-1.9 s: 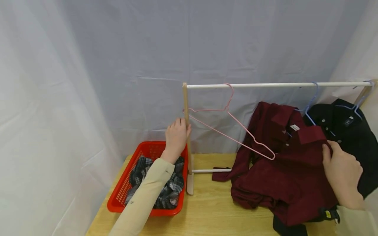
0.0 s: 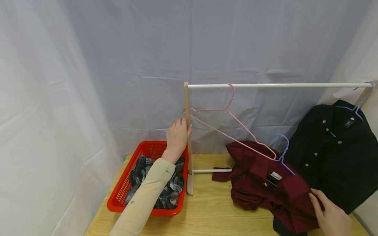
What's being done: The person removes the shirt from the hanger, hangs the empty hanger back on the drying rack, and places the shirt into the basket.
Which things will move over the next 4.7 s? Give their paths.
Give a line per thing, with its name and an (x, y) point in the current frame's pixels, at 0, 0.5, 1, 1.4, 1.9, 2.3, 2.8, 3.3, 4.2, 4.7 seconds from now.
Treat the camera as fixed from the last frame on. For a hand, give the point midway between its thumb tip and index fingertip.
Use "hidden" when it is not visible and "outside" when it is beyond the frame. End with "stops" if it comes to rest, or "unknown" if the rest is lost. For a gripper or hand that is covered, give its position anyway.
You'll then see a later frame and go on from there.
maroon shirt: (275, 187) (276, 187) (273, 186) (272, 186) (268, 186) (258, 185) (247, 189) (241, 192) (234, 193) (234, 197)
blue wire hanger: (282, 165) (283, 171) (279, 173) (278, 171) (273, 170) (261, 161) (247, 160) (244, 162) (237, 163) (219, 169)
left hand: (184, 124) (184, 124) (184, 129) (210, 145) (214, 160) (200, 156) (190, 163) (183, 173) (174, 179) (189, 181)
right hand: (303, 188) (308, 195) (305, 196) (304, 196) (298, 194) (291, 192) (284, 188) (284, 185) (277, 183) (263, 183)

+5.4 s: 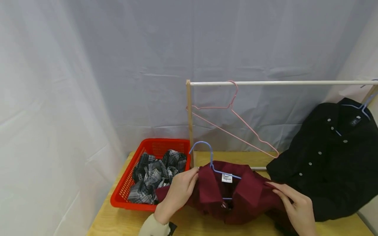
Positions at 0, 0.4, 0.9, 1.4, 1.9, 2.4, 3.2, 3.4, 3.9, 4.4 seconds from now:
maroon shirt: (232, 197) (235, 193) (233, 194) (235, 193) (237, 193) stops
blue wire hanger: (214, 172) (213, 168) (221, 169) (220, 170) (222, 173) (219, 170) (215, 170) stops
right hand: (265, 183) (280, 178) (257, 171) (268, 172) (276, 173) (271, 171) (277, 172) (276, 171) (274, 171) (272, 170)

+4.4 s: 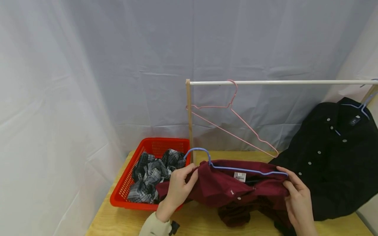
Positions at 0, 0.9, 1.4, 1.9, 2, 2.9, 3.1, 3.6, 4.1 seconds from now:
maroon shirt: (237, 190) (231, 188) (230, 188) (232, 193) (232, 193) (232, 199) (231, 199) (232, 196) (228, 194)
blue wire hanger: (215, 168) (217, 162) (215, 159) (217, 165) (217, 165) (222, 171) (224, 171) (236, 168) (274, 161)
left hand: (194, 171) (195, 167) (193, 164) (195, 167) (196, 168) (200, 172) (200, 171) (198, 170) (178, 164)
right hand: (271, 170) (253, 171) (261, 177) (273, 166) (269, 167) (248, 173) (252, 173) (268, 167) (309, 166)

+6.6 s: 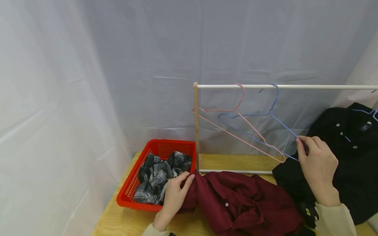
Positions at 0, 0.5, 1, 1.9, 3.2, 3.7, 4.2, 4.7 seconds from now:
maroon shirt: (235, 203) (236, 203) (238, 204) (238, 207) (229, 213) (228, 213) (227, 207) (223, 188)
left hand: (189, 175) (192, 173) (198, 173) (213, 193) (210, 207) (214, 216) (223, 200) (210, 178)
right hand: (291, 138) (291, 143) (265, 165) (239, 203) (234, 209) (235, 214) (227, 199) (220, 178)

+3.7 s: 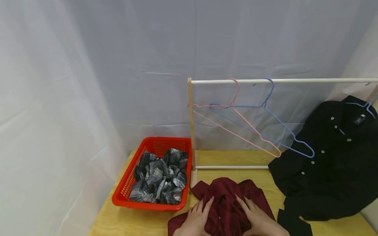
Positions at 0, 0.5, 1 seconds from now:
maroon shirt: (224, 208) (223, 203) (219, 184)
left hand: (210, 212) (220, 196) (206, 175)
right hand: (232, 210) (224, 195) (216, 175)

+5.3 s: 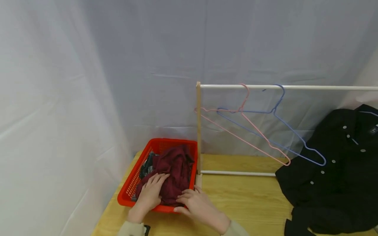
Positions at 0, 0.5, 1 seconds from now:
right hand: (171, 202) (169, 204) (185, 197)

